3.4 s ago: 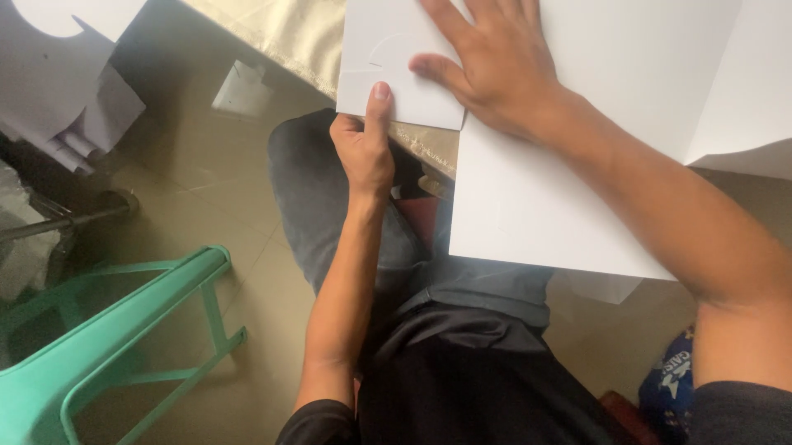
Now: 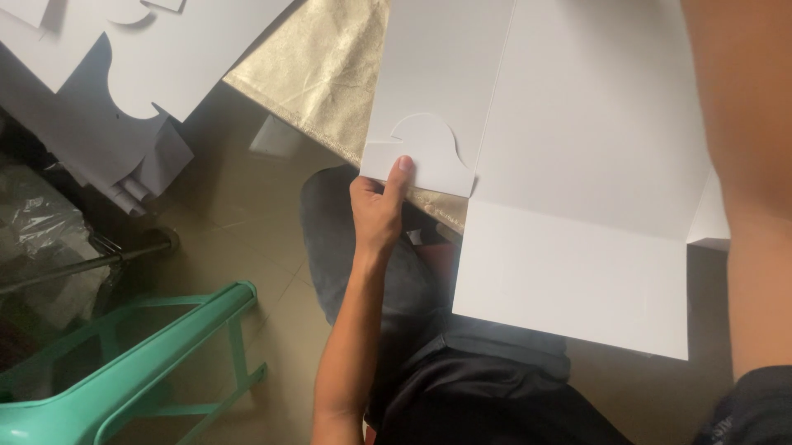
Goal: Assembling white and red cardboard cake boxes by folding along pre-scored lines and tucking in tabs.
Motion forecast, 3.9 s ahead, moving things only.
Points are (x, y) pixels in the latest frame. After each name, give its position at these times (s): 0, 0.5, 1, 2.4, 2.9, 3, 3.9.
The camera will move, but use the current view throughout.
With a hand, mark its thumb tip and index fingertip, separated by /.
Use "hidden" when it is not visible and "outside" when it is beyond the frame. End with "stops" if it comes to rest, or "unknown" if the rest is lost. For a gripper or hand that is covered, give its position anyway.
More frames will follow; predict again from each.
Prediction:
white cardboard cake box: (582, 124) (591, 145) (602, 171) (592, 134) (614, 147) (622, 150) (653, 152)
left hand: (403, 164)/(413, 166) (344, 120)/(283, 73) (412, 75)/(403, 43) (459, 148)/(403, 74) (458, 147)/(419, 86) (442, 165)/(426, 99) (469, 284)/(472, 288)

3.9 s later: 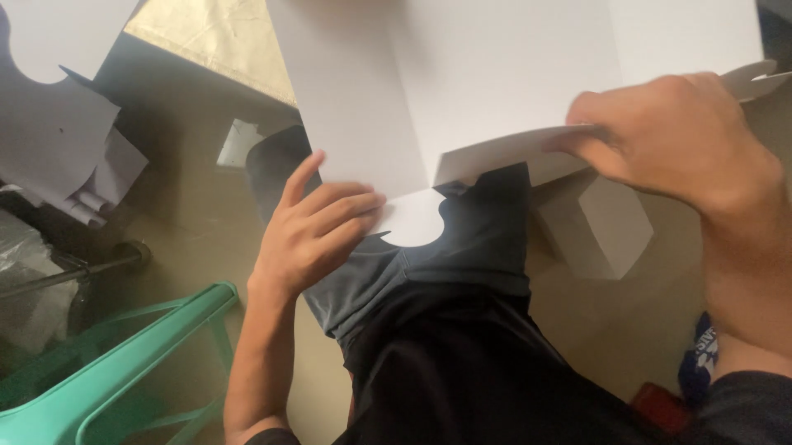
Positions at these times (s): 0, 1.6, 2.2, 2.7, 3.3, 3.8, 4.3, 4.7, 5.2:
white cardboard cake box: (507, 68) (385, 79) (428, 66) (362, 60) (368, 100) (349, 113) (331, 124) (319, 157) (327, 156)
left hand: (371, 216)/(372, 217) (422, 146)/(424, 118) (455, 127)/(482, 115) (523, 44)/outside (463, 11)/outside (464, 113)/(461, 94) (423, 177)/(433, 172) (438, 219)/(446, 218) (406, 216)/(394, 167)
right hand: (561, 142)/(571, 124) (573, 197)/(629, 131) (480, 208)/(469, 171) (522, 155)/(534, 109) (535, 122)/(532, 108) (530, 118)/(507, 84) (538, 193)/(501, 157) (525, 209)/(479, 179) (531, 216)/(480, 186)

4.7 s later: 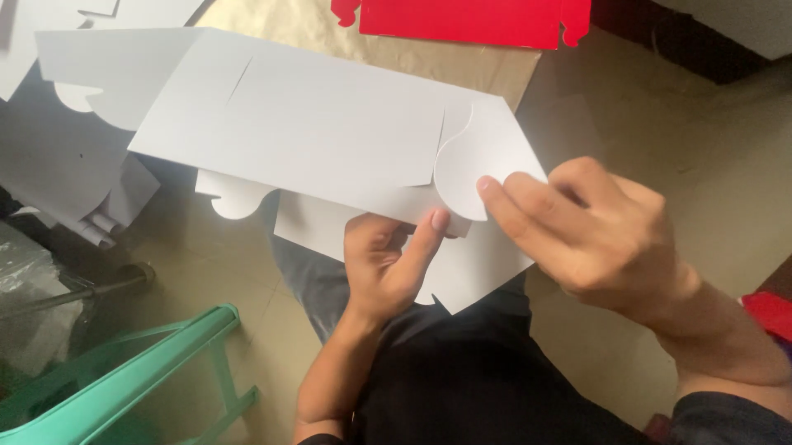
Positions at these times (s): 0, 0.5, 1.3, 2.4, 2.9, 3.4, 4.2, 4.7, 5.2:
white cardboard cake box: (334, 155) (341, 155) (326, 164) (311, 187) (294, 172) (309, 205) (306, 234) (304, 212) (311, 204)
left hand: (442, 216)/(449, 216) (412, 214)/(401, 170) (424, 228)/(417, 209) (458, 237)/(445, 227) (395, 238)/(419, 240) (454, 252)/(460, 235) (487, 275)/(489, 246) (429, 262)/(432, 218) (386, 251)/(414, 262)
right hand: (522, 204)/(481, 175) (528, 210)/(481, 181) (487, 224)/(445, 186) (468, 216)/(447, 190) (481, 240)/(451, 203) (487, 205)/(466, 188) (479, 221)/(470, 190) (484, 221)/(463, 211) (491, 229)/(473, 212)

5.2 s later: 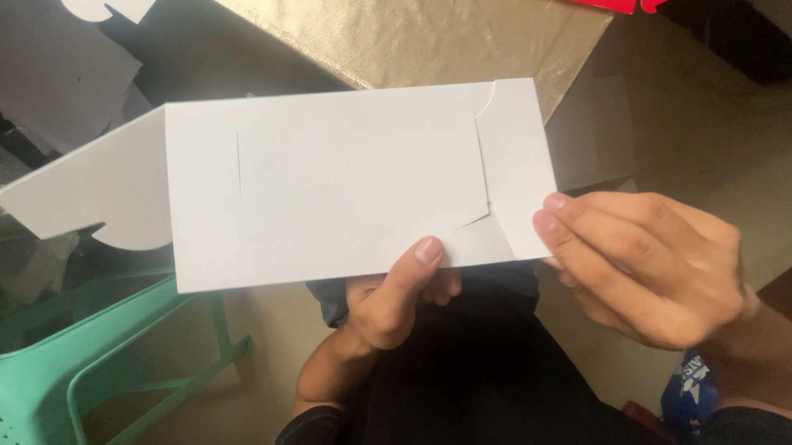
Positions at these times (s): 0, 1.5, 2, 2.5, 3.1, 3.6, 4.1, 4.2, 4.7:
white cardboard cake box: (353, 179) (526, 196) (559, 79) (576, 55) (535, 35) (501, 24) stops
left hand: (429, 240)/(453, 255) (479, 324)/(542, 370) (501, 166)/(530, 130) (477, 80)/(461, 65) (520, 63)/(490, 72) (534, 54)/(509, 65) (532, 90)/(521, 83) (536, 92)/(521, 83) (542, 83)/(539, 79)

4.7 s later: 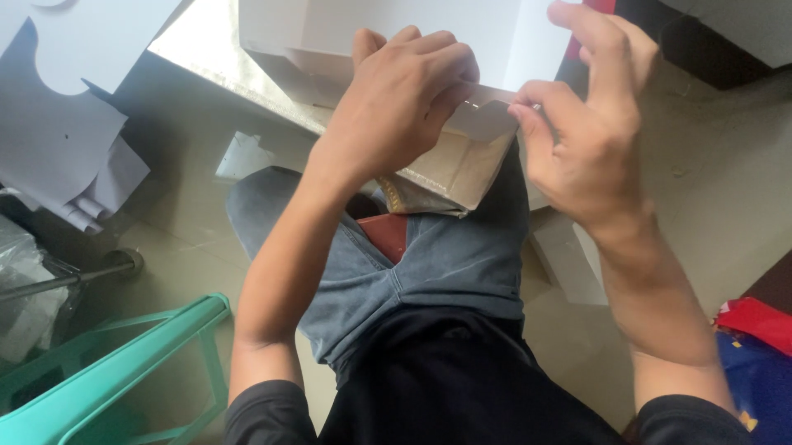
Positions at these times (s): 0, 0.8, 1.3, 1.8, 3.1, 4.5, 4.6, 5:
white cardboard cake box: (415, 43) (404, 51) (409, 65) (414, 67) (306, 98) (324, 98) (335, 103) (328, 88)
left hand: (464, 90)/(460, 86) (462, 114)/(463, 115) (455, 150)/(450, 151) (467, 183)/(462, 181) (318, 212)/(318, 210) (352, 189)/(366, 144) (406, 182)/(410, 139) (392, 156)/(390, 141)
right hand: (518, 112)/(522, 107) (555, 105)/(554, 101) (494, 187)/(495, 145) (488, 191)/(492, 195) (462, 83)/(438, 99) (434, 97)/(423, 71) (448, 121)/(438, 93) (497, 77)/(471, 85)

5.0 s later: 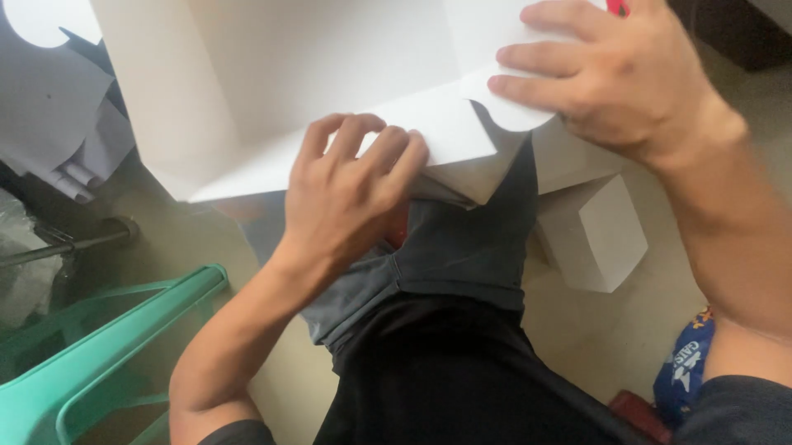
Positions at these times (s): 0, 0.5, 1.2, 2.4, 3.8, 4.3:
white cardboard cake box: (340, 74) (335, 70) (336, 43) (311, 35) (393, 3) (481, 39)
left hand: (406, 154)/(406, 139) (369, 135)/(379, 128) (420, 44)/(398, 49) (425, 46)/(402, 46) (406, 82)/(384, 86) (440, 96)/(458, 90)
right hand: (531, 73)/(500, 79) (507, 103)/(490, 92) (502, 48)/(513, 47) (488, 57)/(489, 74) unknown

